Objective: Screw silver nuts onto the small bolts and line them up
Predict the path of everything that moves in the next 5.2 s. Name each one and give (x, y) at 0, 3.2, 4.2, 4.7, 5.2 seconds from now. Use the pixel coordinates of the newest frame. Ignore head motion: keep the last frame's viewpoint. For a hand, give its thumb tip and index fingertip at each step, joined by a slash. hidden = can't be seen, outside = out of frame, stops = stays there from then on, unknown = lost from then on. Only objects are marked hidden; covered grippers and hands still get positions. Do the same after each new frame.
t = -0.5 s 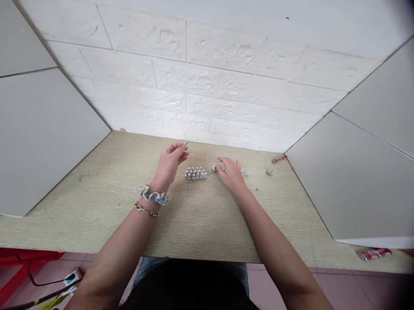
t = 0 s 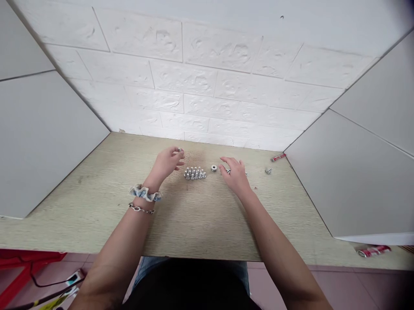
small silver bolt: (268, 171) (268, 171) (268, 163) (268, 159) hidden
small silver nut: (267, 171) (267, 171) (268, 163) (267, 159) hidden
left hand: (185, 153)/(185, 155) (179, 181)/(180, 169) (215, 169)/(219, 172) (207, 165)/(212, 170) (207, 165)/(210, 173)
right hand: (221, 166)/(218, 160) (303, 138)/(294, 134) (269, 161)/(270, 165) (272, 154)/(270, 163) (249, 169)/(251, 173)

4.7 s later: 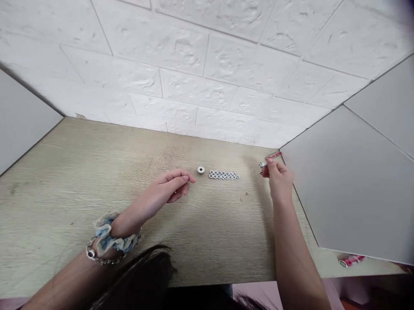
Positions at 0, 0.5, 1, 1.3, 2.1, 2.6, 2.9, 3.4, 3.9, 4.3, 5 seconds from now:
small silver bolt: (263, 165) hidden hidden hidden hidden (202, 188) (200, 194) (204, 190) stops
small silver nut: (262, 164) hidden hidden hidden hidden (202, 188) (201, 193) (204, 190) stops
left hand: (189, 179)/(195, 185) (189, 178)/(193, 188) (188, 176)/(196, 184) (191, 178)/(196, 186) (197, 184)/(200, 191) (199, 188)/(203, 187) (202, 191)/(205, 186) stops
right hand: (268, 160)/(264, 168) (240, 174)/(242, 177) (239, 175)/(239, 179) (238, 175)/(239, 180) (247, 171)/(241, 166) (206, 188)/(201, 184) (203, 192)/(197, 186) (210, 183)/(209, 194) (206, 187)/(206, 200) (204, 190)/(203, 194) (210, 185)/(212, 188)

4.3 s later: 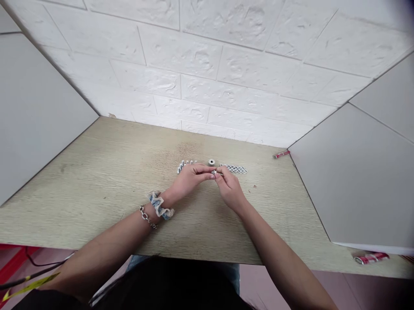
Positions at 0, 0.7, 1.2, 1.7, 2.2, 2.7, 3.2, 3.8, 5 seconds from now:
right hand: (215, 174)/(215, 178) (221, 171)/(222, 174) (220, 171)/(219, 175) (220, 167)/(217, 177) (218, 168)/(213, 180) (218, 169)/(214, 181) (225, 163)/(220, 179) (223, 163)/(218, 177) (219, 171)/(216, 175)

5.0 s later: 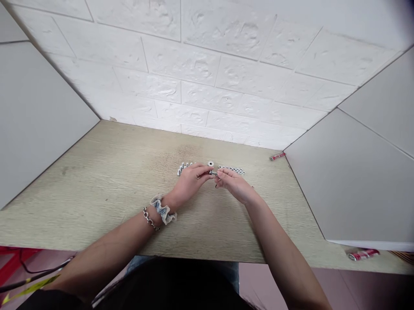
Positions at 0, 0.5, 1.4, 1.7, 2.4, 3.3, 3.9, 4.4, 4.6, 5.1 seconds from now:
small silver nut: (217, 173) (219, 171) (219, 171) (220, 171) (219, 172) (221, 173) (220, 172) (251, 166) stops
right hand: (219, 173)/(216, 177) (221, 177)/(223, 166) (216, 176)/(219, 173) (215, 175)/(214, 175) (217, 177)/(216, 173) (220, 178)/(218, 170) (219, 169)/(218, 180) (250, 169)/(249, 165) (256, 172)/(252, 169) (253, 172)/(249, 170)

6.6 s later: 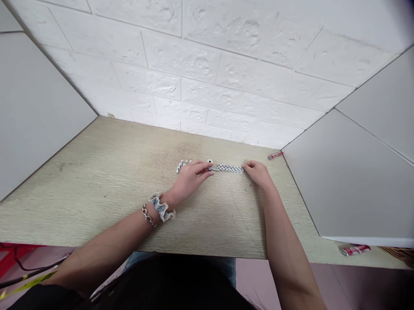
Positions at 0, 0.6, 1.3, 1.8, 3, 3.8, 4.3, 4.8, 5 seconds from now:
left hand: (212, 174)/(214, 166) (213, 173)/(214, 166) (213, 174)/(214, 166) (213, 174)/(214, 166) (212, 174)/(214, 166) (214, 176)/(216, 170) (213, 177)/(216, 171) stops
right hand: (245, 166)/(243, 169) (244, 166)/(243, 170) (244, 174)/(242, 168) (243, 174)/(242, 168) (243, 168)/(245, 160) (217, 172)/(216, 181) (214, 172)/(211, 180) (213, 174)/(212, 179) (215, 173)/(215, 177)

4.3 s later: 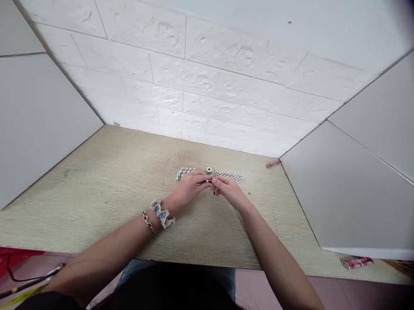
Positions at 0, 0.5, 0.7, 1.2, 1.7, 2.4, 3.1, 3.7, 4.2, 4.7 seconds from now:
small silver bolt: (210, 181) (210, 182) (212, 180) (217, 183) hidden hidden hidden (217, 169) (208, 171) (207, 170)
left hand: (212, 184)/(215, 178) (213, 185)/(216, 182) (212, 181)/(215, 180) (210, 181)/(213, 183) (207, 180)/(211, 180) (210, 179)/(211, 181) (212, 181)/(213, 184) (220, 192)/(225, 198) (218, 189)/(223, 195) (217, 190)/(223, 191)
right hand: (213, 179)/(210, 187) (212, 181)/(212, 187) (214, 181)/(214, 184) (213, 185)/(211, 181) (214, 183)/(211, 178) (215, 183)/(210, 181) (210, 186)/(205, 182) (214, 171)/(214, 168) (209, 171)/(209, 169) (209, 171)/(210, 163)

